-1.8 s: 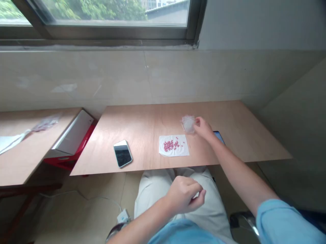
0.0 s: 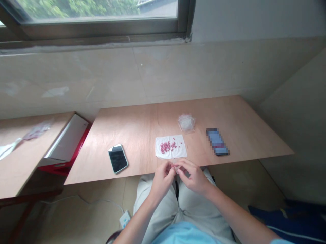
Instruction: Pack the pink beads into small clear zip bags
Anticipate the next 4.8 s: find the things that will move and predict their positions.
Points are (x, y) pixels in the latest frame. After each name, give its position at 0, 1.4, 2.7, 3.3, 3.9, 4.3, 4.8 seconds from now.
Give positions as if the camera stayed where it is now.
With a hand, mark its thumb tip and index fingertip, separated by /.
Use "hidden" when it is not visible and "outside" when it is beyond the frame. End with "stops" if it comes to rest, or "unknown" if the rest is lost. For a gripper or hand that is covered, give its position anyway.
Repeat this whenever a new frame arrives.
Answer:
small clear zip bag: (175, 167) (173, 170) (179, 193) (170, 173) (159, 165) (160, 164) (156, 156)
left hand: (175, 167)/(176, 171) (173, 174)/(174, 163) (175, 190)/(180, 185) (170, 175)/(169, 173) (167, 165)/(164, 165) (166, 163)/(165, 163) (159, 156)/(158, 154)
right hand: (179, 171)/(173, 167) (181, 174)/(173, 171) (178, 198)/(180, 199) (179, 178)/(171, 173) (181, 148)/(179, 148) (163, 160)/(161, 160) (183, 144)/(181, 143)

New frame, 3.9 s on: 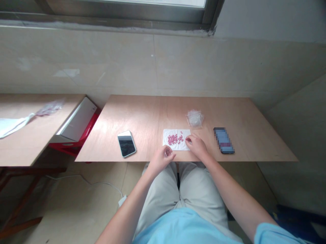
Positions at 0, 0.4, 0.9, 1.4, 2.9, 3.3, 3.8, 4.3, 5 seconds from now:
small clear zip bag: (167, 153) (168, 152) (165, 145) (164, 137) (166, 138) stops
left hand: (175, 154)/(172, 153) (174, 152)/(173, 153) (168, 145)/(166, 143) (166, 137)/(167, 135) (168, 138)/(168, 136) stops
right hand: (188, 141)/(187, 141) (173, 148)/(171, 148) (190, 138)/(188, 136) (190, 137)/(188, 137) (182, 144)/(180, 142) (182, 144)/(180, 143) (172, 137)/(170, 138) (182, 143)/(180, 142) (181, 144)/(179, 143)

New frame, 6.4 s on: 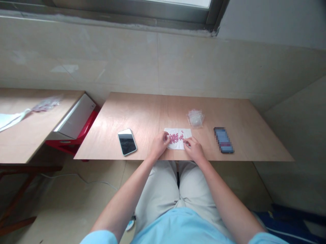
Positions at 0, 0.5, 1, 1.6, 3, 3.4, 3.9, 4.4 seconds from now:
right hand: (186, 144)/(183, 142) (185, 141)/(184, 141) (177, 136)/(175, 135) (186, 142)/(184, 139) (186, 137)/(185, 139) (174, 135)/(172, 136) (184, 142)/(182, 138) (185, 143)/(183, 141)

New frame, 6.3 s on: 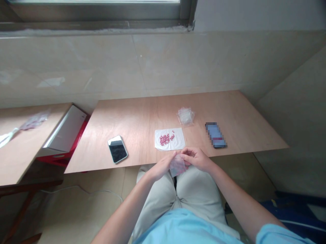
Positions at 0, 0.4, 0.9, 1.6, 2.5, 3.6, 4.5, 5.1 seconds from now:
small clear zip bag: (177, 165) (177, 159) (176, 160) (175, 161) (175, 160) (176, 159) stops
left hand: (176, 152)/(187, 156) (177, 153)/(177, 155) (177, 153)/(177, 156) (178, 155)/(177, 156) (178, 156)/(177, 158) stops

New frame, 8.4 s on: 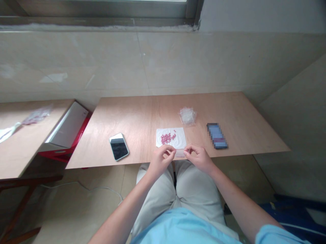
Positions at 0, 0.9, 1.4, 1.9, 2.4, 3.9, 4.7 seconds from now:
small clear zip bag: (179, 153) (179, 156) (179, 152) (179, 151) (178, 150) (148, 120) (147, 120)
left hand: (175, 152)/(176, 153) (179, 155)/(178, 156) (175, 151)/(176, 152) (174, 150)/(175, 150) (173, 149)/(173, 150) (150, 123)/(146, 116) (149, 131)/(151, 124)
right hand: (185, 153)/(185, 155) (182, 155)/(180, 157) (185, 152)/(184, 152) (185, 150)/(185, 151) (185, 150)/(185, 151) (187, 146)/(187, 142) (192, 124)/(192, 119)

